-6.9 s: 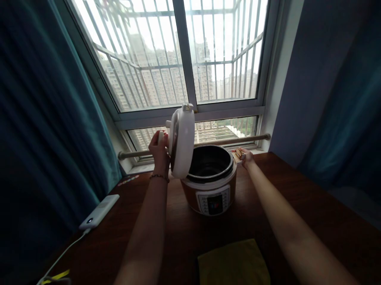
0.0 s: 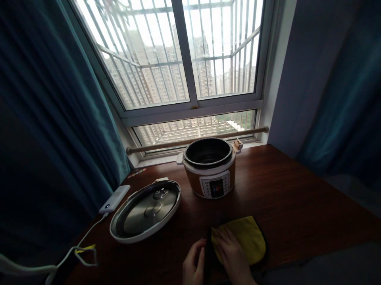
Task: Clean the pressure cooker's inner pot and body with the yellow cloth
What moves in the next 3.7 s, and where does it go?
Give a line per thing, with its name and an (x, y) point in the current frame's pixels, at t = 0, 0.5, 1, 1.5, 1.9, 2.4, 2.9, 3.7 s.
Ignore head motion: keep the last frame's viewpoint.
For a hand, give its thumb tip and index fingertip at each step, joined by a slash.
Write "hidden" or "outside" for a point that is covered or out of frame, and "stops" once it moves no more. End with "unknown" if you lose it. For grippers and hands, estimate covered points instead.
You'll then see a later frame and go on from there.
copper-colored inner pot with black interior: (208, 153) (208, 153) (208, 153) (208, 152) (208, 152) (207, 149) (204, 138) (204, 196)
left hand: (206, 248)/(208, 243) (175, 169)/(177, 173) (183, 151)/(181, 155) (188, 152)/(186, 155) (189, 151)/(188, 152) (187, 147)/(185, 148) (179, 131)/(178, 135) (142, 184)/(141, 187)
right hand: (222, 246)/(212, 234) (230, 169)/(229, 173) (226, 147)/(232, 149) (227, 149)/(232, 149) (229, 148)/(232, 147) (228, 141)/(232, 140) (227, 125)/(232, 124) (250, 147)/(259, 155)

